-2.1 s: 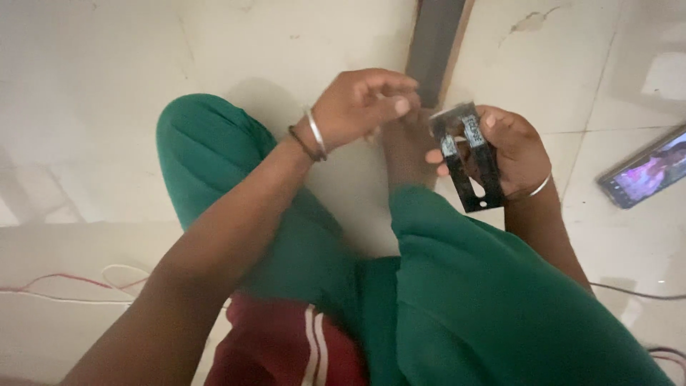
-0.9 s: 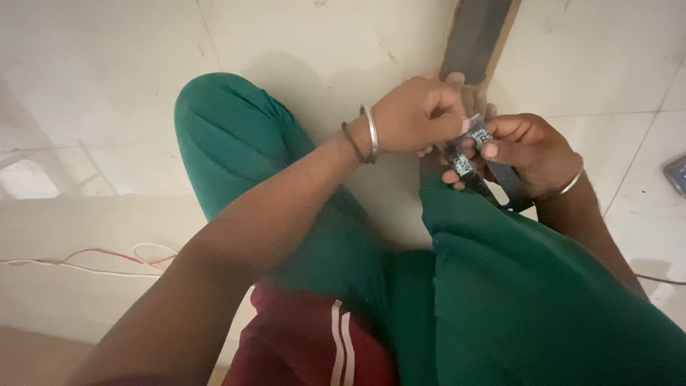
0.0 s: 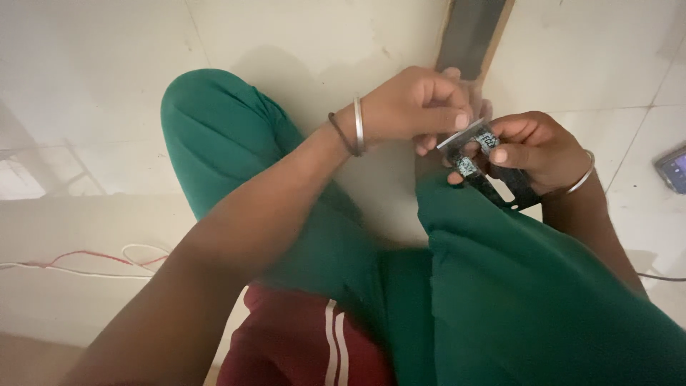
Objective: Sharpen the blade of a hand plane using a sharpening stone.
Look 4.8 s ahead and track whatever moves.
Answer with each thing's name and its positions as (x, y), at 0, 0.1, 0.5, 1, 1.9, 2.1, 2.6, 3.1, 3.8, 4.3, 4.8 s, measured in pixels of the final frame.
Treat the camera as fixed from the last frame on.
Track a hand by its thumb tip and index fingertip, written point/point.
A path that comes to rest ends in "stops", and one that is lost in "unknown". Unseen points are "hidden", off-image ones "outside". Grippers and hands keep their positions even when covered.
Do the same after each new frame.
slotted steel plane blade: (489, 167) (489, 167) (499, 166) (505, 149) (496, 134) (495, 132) (490, 138) (486, 149) (492, 165) (499, 166) (521, 148)
left hand: (471, 117)/(462, 131) (469, 119)/(464, 128) (466, 127)/(462, 131) (459, 127)/(465, 105) (458, 113)/(481, 78) (459, 110)/(482, 77) (454, 109)/(457, 97) (452, 75)/(450, 80) (468, 125)/(460, 127) (463, 117)/(487, 109) (460, 117)/(506, 75)
right hand: (495, 154)/(472, 155) (493, 154)/(472, 155) (497, 157)/(474, 146) (478, 173)/(480, 130) (467, 152)/(485, 108) (472, 147)/(486, 105) (465, 156)/(494, 94) (478, 150)/(493, 117) (486, 158)/(486, 138) (494, 161)/(489, 139) (518, 120)/(505, 118)

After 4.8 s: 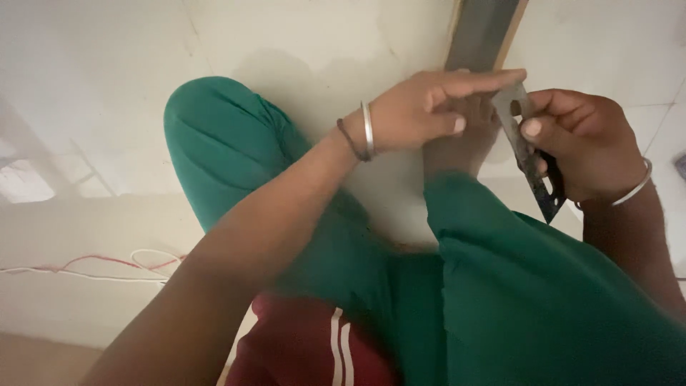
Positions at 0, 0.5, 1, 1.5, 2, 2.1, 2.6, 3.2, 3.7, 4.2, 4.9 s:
slotted steel plane blade: (531, 150) (560, 147) (583, 93) (580, 94) outside outside hidden hidden (557, 49) (496, 70) outside
left hand: (466, 121)/(513, 77) (454, 120)/(523, 73) (468, 130)/(503, 81) (466, 134)/(493, 91) (458, 139)/(467, 110) (464, 140)/(477, 112) (459, 135)/(461, 136) (469, 134)/(478, 130) (468, 89)/(470, 54) (488, 163)/(492, 46) (495, 94)/outside
right hand: (527, 122)/(513, 120) (561, 113)/(528, 117) (588, 87)/(590, 68) (585, 95)/(588, 85) (505, 119)/(509, 98) (465, 128)/(474, 107) (431, 137)/(448, 81) (425, 130)/(440, 87) (593, 76)/(608, 63) (486, 99)/(514, 46) (500, 33)/outside

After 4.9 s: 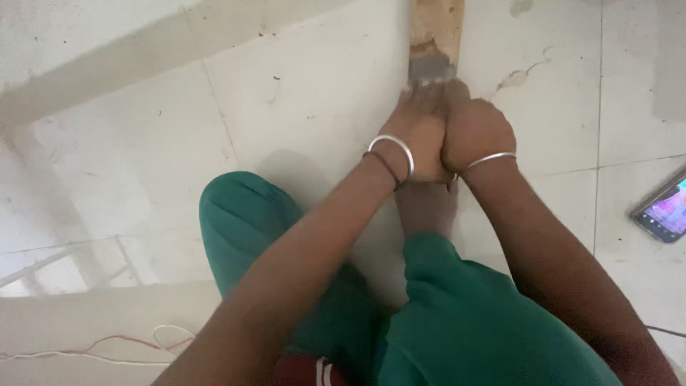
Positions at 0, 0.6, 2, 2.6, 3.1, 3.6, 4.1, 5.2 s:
slotted steel plane blade: (448, 107) (467, 75) (474, 99) (471, 67) (477, 70) (459, 133) (475, 148) (475, 151)
left hand: (455, 177)/(449, 89) (476, 163)/(455, 66) (473, 187)/(458, 100) (476, 143)/(457, 68) (487, 146)/(467, 66) (454, 161)/(445, 125) (465, 171)/(449, 130) (464, 173)/(451, 130)
right hand: (452, 131)/(460, 104) (458, 97)/(469, 66) (455, 110)/(453, 82) (453, 83)/(456, 55) (462, 88)/(470, 54) (455, 145)/(452, 108) (673, 181)/outside (551, 135)/(552, 112)

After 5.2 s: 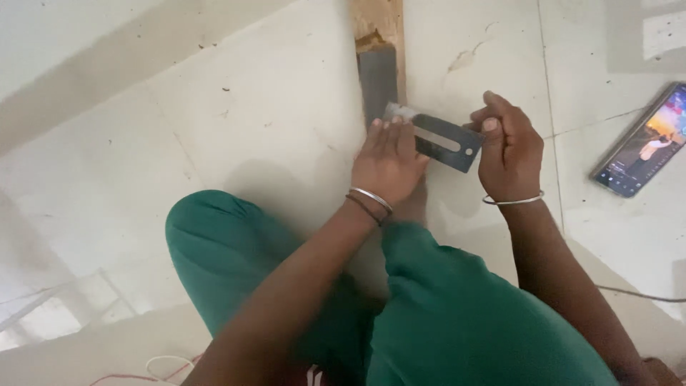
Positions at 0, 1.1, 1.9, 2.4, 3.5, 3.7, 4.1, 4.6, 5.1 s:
right hand: (493, 114)/(492, 92) (458, 132)/(465, 108) (429, 169)/(476, 99) (430, 169)/(477, 120) (428, 167)/(488, 107) (429, 166)/(491, 116) (430, 162)/(487, 103) (429, 162)/(486, 101) (429, 162)/(484, 108)

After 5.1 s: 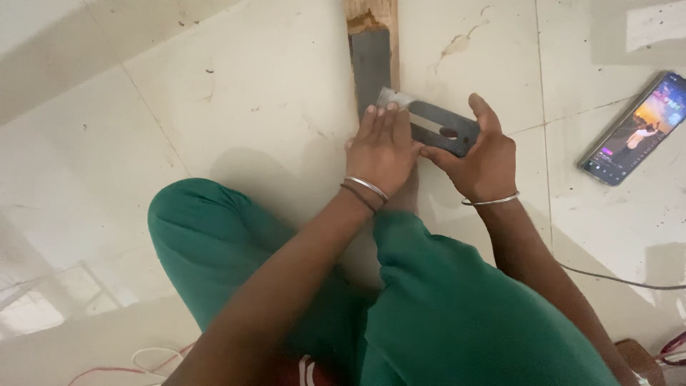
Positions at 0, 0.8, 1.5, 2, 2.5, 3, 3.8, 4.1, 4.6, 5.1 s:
slotted steel plane blade: (428, 122) (431, 122) (427, 123) (426, 122) (427, 111) (406, 114) (404, 35) (410, 105) (405, 102) (390, 108)
left hand: (417, 145)/(399, 109) (419, 144)/(400, 106) (417, 146)/(397, 108) (404, 142)/(402, 112) (410, 143)/(407, 102) (430, 179)/(397, 104) (434, 120)/(400, 22) (434, 174)/(393, 95) (443, 174)/(396, 89) (434, 176)/(384, 89)
right hand: (422, 154)/(478, 100) (591, 153)/(670, 132) (632, 124)/outside (421, 138)/(415, 105) (419, 126)/(416, 95) (405, 123)/(403, 95) (407, 58)/(406, 33) (401, 127)/(399, 90) (404, 109)/(393, 83) (386, 110)/(381, 86)

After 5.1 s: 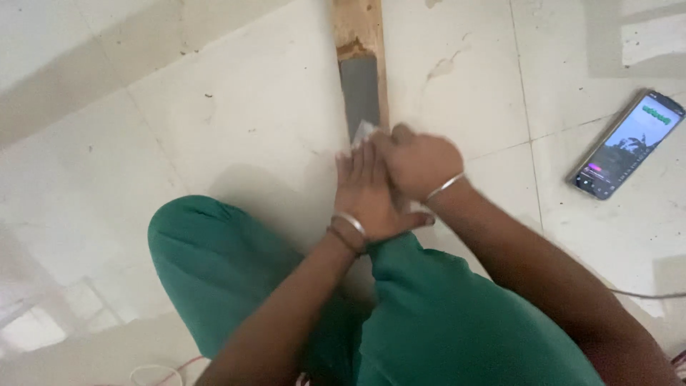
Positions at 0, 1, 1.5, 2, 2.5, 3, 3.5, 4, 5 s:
slotted steel plane blade: (390, 154) (405, 164) (407, 169) (406, 170) (406, 168) (408, 155) (414, 139) (422, 122) (430, 90)
left hand: (432, 221)/(385, 137) (438, 232)/(396, 147) (437, 232)/(400, 149) (435, 230)/(401, 149) (431, 224)/(405, 143) (431, 212)/(411, 138) (427, 201)/(412, 129) (441, 191)/(418, 113) (440, 169)/(414, 84)
right hand: (387, 156)/(383, 134) (402, 169)/(395, 142) (406, 171)/(398, 142) (404, 180)/(401, 143) (401, 175)/(400, 135) (403, 159)/(404, 130) (408, 156)/(413, 120) (415, 137)/(415, 102) (422, 103)/(426, 68)

